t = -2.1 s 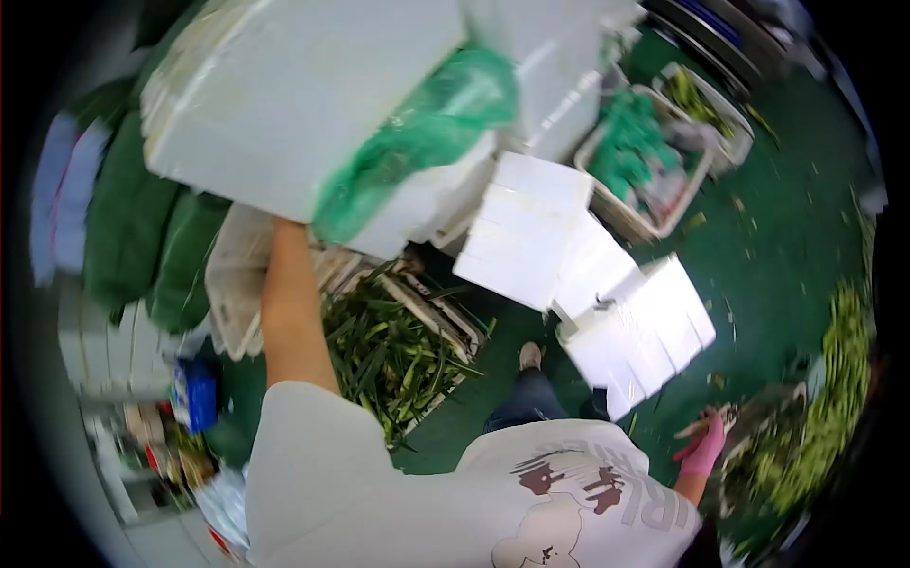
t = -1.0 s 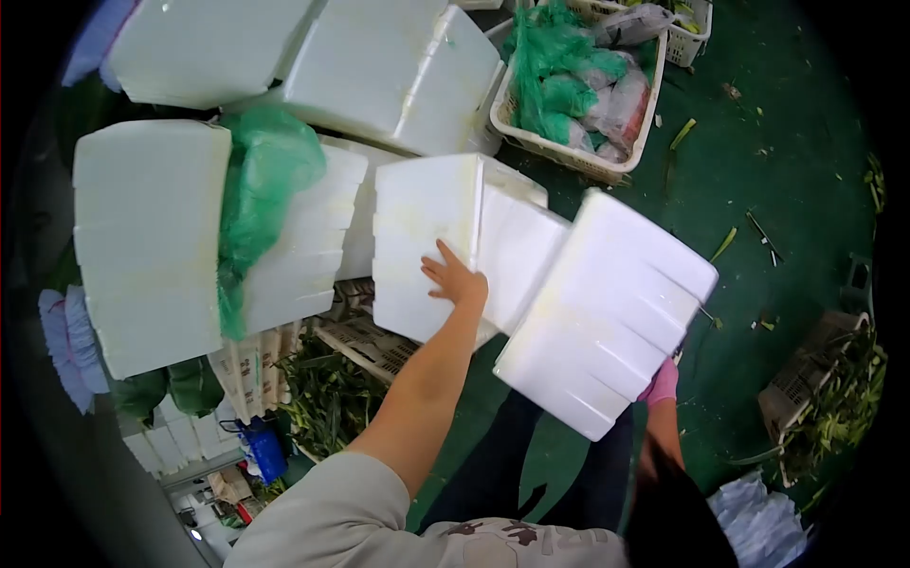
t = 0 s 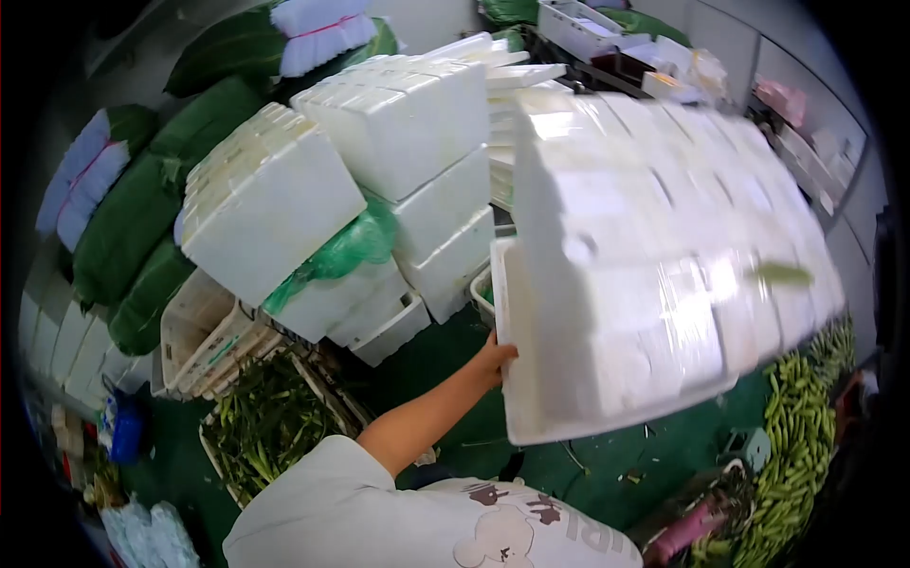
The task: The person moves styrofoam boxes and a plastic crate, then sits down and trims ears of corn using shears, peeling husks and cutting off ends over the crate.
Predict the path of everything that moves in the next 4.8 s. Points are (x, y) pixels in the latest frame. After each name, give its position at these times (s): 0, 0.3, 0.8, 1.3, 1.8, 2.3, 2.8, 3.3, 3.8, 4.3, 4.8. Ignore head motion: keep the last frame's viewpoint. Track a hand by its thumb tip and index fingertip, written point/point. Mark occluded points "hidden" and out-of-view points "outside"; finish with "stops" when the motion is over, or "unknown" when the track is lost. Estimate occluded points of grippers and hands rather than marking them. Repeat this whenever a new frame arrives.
nested white styrofoam boxes: (647, 270) (658, 223) (605, 43) outside (244, 57) (218, 79) (264, 15) (236, 44) (252, 50) (293, 38) (293, 38)
metal pruning shears: (707, 507) (656, 437) (768, 244) outside (248, 67) (257, 76) (233, 34) outside (267, 68) (315, 70) (471, 486)
left hand: (518, 352)/(513, 324) (547, 301)/(559, 292) (516, 135)/(520, 125) (185, 4)/(205, 17) (138, 91)/(144, 99) (147, 110)/(151, 116) (156, 64)/(156, 67) (162, 107)/(166, 111) (182, 81)/(187, 86) (155, 100)/(144, 100) (312, 102)/(320, 70)
right hand: (713, 493)/(723, 492) (680, 433)/(670, 428) (767, 229)/(773, 218) outside (232, 34)/(236, 37) (255, 48)/(254, 59) outside (206, 15)/outside (266, 83)/(278, 63) (300, 88)/(316, 73) (466, 475)/(459, 476)

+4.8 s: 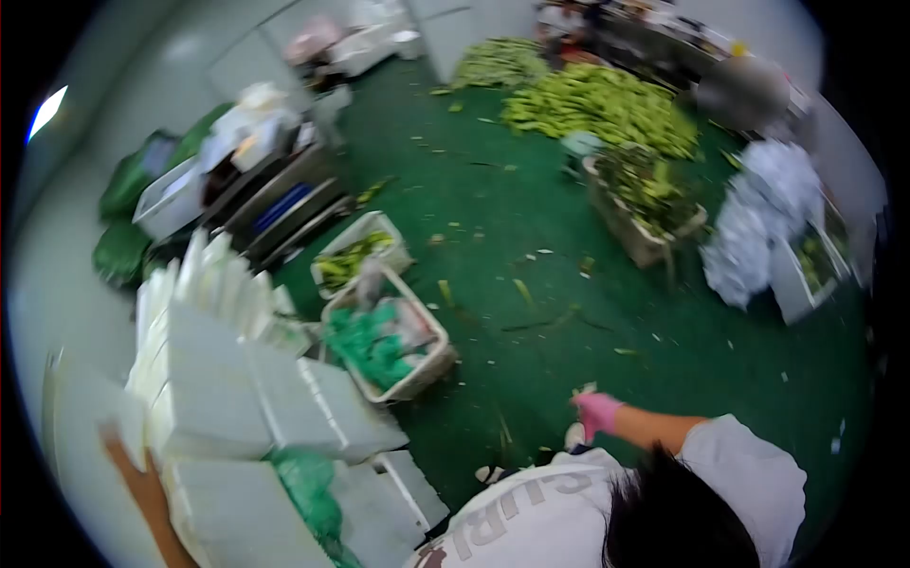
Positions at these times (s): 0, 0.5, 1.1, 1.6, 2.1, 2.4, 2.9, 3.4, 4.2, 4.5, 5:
metal pruning shears: (584, 398) (695, 388) (710, 308) (730, 296) (734, 313) (729, 335) (716, 375) (728, 346) (660, 357) (642, 297) (555, 295)
plastic crate full of corn husks: (643, 199) (643, 199) (643, 199) (659, 215) (642, 245) (620, 289) (599, 404) (495, 444) stops
left hand: (145, 459)/(115, 427) (503, 448)/(497, 446) (592, 276)/(588, 281) (687, 233)/(685, 234) (659, 253)/(657, 252) (613, 312)/(614, 307) (615, 473)/(613, 473) (747, 465)/(742, 470) (729, 466)/(730, 467) (649, 486)/(647, 486) (655, 512)/(653, 514)
right hand: (573, 402)/(573, 411) (710, 379)/(706, 382) (712, 313)/(714, 310) (729, 297)/(731, 294) (731, 317)/(735, 312) (713, 368)/(715, 361) (719, 377)/(717, 368) (735, 346)/(729, 341) (672, 356)/(665, 349) (651, 307)/(650, 301) (562, 307)/(567, 302)

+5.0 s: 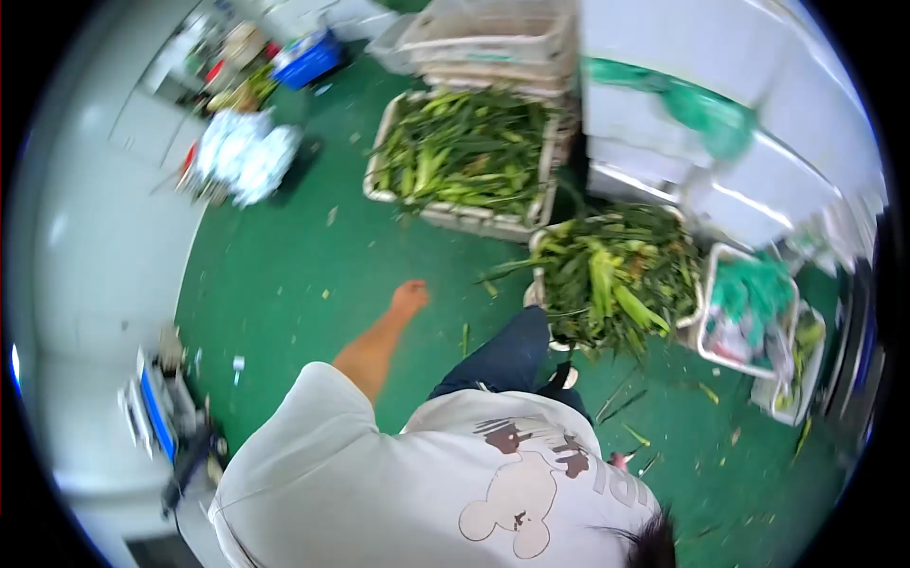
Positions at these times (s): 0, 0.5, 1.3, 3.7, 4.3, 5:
metal pruning shears: (626, 457) hidden hidden hidden (211, 250) (225, 423)
empty white plastic crate: (491, 31) (491, 31) (491, 31) hidden (357, 192) (389, 414)
left hand: (423, 294)/(423, 290) (362, 407)/(364, 409) (322, 179)/(327, 172) unknown
right hand: (615, 449)/(611, 456) (538, 321)/(535, 333) (455, 240)/(461, 245) unknown

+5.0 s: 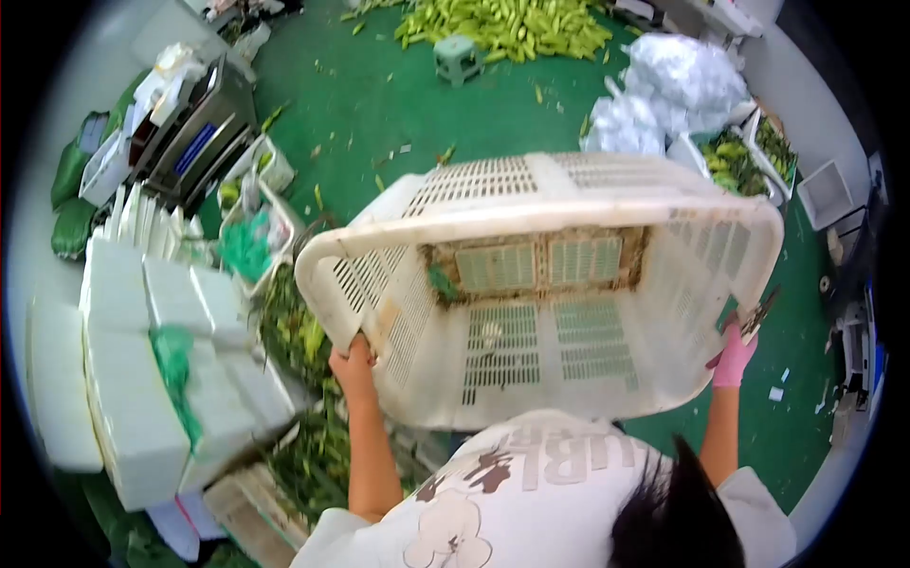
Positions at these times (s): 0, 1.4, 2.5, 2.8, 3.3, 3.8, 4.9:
metal pruning shears: (755, 318) (593, 45) (612, 70) (615, 105) (717, 191) (718, 192) (622, 301)
empty white plastic crate: (540, 291) (527, 83) (549, 72) stops
styrofoam box of unhusked corn: (725, 168) (725, 168) (725, 168) (725, 168) (725, 168) (725, 179) (658, 262)
left hand: (356, 335)/(357, 348) (475, 17)/(477, 21) (503, 38)/(509, 42) (522, 45)/(523, 52) (654, 109)/(661, 109) (693, 163)/(699, 158) (616, 252)/(619, 252)
right hand: (731, 322)/(736, 313) (577, 42)/(581, 50) (598, 66)/(602, 73) (610, 102)/(605, 106) (709, 189)/(714, 192) (722, 203)/(725, 198) (629, 308)/(633, 305)

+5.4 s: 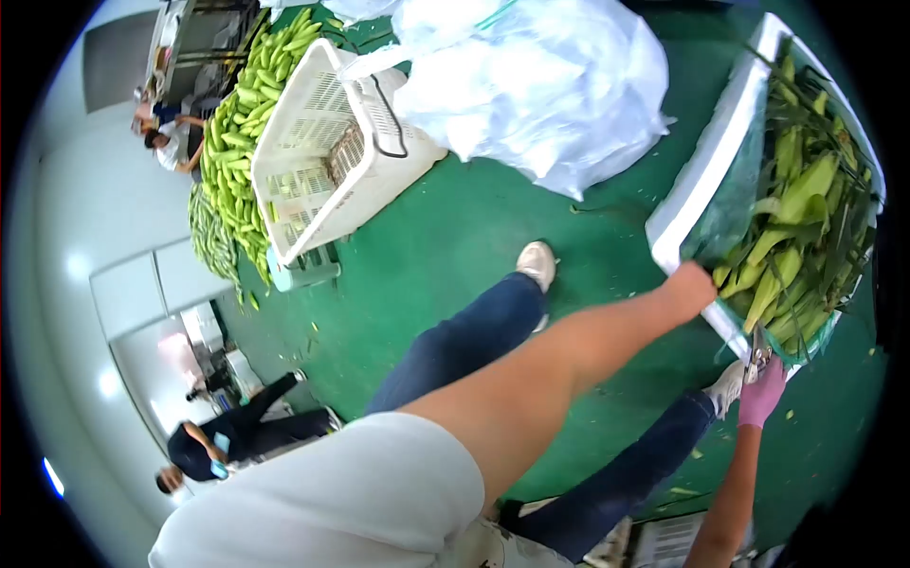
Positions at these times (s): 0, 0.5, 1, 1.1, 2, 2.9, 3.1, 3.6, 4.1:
metal pruning shears: (756, 358) (721, 365) (765, 222) (757, 275) outside hidden hidden hidden outside
empty white plastic crate: (338, 149) (338, 149) (338, 149) (338, 149) outside hidden hidden hidden outside
styrofoam box of unhusked corn: (775, 206) (780, 234) (792, 187) (803, 209) (762, 220) stops
left hand: (693, 297)/(693, 297) (669, 268)/(672, 270) (711, 127)/(730, 140) (718, 132)/(737, 144) outside unknown
right hand: (751, 363)/(765, 356) (716, 373)/(731, 372) (753, 270)/(759, 282) (746, 302)/(753, 307) outside unknown

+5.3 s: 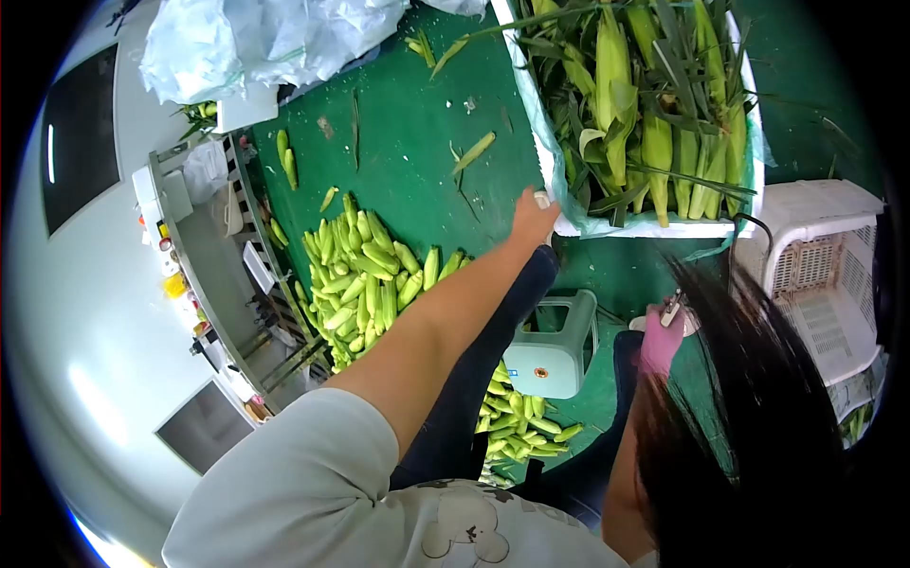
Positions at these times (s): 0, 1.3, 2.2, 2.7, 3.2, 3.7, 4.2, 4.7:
metal pruning shears: (671, 308) hidden (769, 73) (659, 140) (677, 268) (722, 322) (589, 385) (618, 408)
empty white plastic crate: (818, 277) (818, 277) (818, 277) (818, 277) (818, 277) (780, 291) (695, 303) (690, 320)
styrofoam box of unhusked corn: (640, 114) (658, 50) (589, 69) (551, 99) (502, 85) (499, 91) (493, 97) (493, 97)
ear of corn in green husk: (613, 78) (613, 78) (613, 78) (613, 78) (613, 78) (613, 78) (435, 113) (423, 156)
left hand: (552, 202)/(532, 186) (563, 184)/(545, 160) (447, 65)/(449, 54) (415, 148)/(413, 132) (368, 105)/(368, 92) (392, 181)/(384, 172) (433, 200)/(425, 192) (440, 256)/(463, 228)
right hand: (657, 304)/(669, 295) (712, 236)/(706, 232) (752, 89)/(769, 89) (646, 144)/(640, 148) (664, 261)/(676, 259) (703, 328)/(721, 326) (587, 388)/(595, 390) (595, 408)/(603, 401)

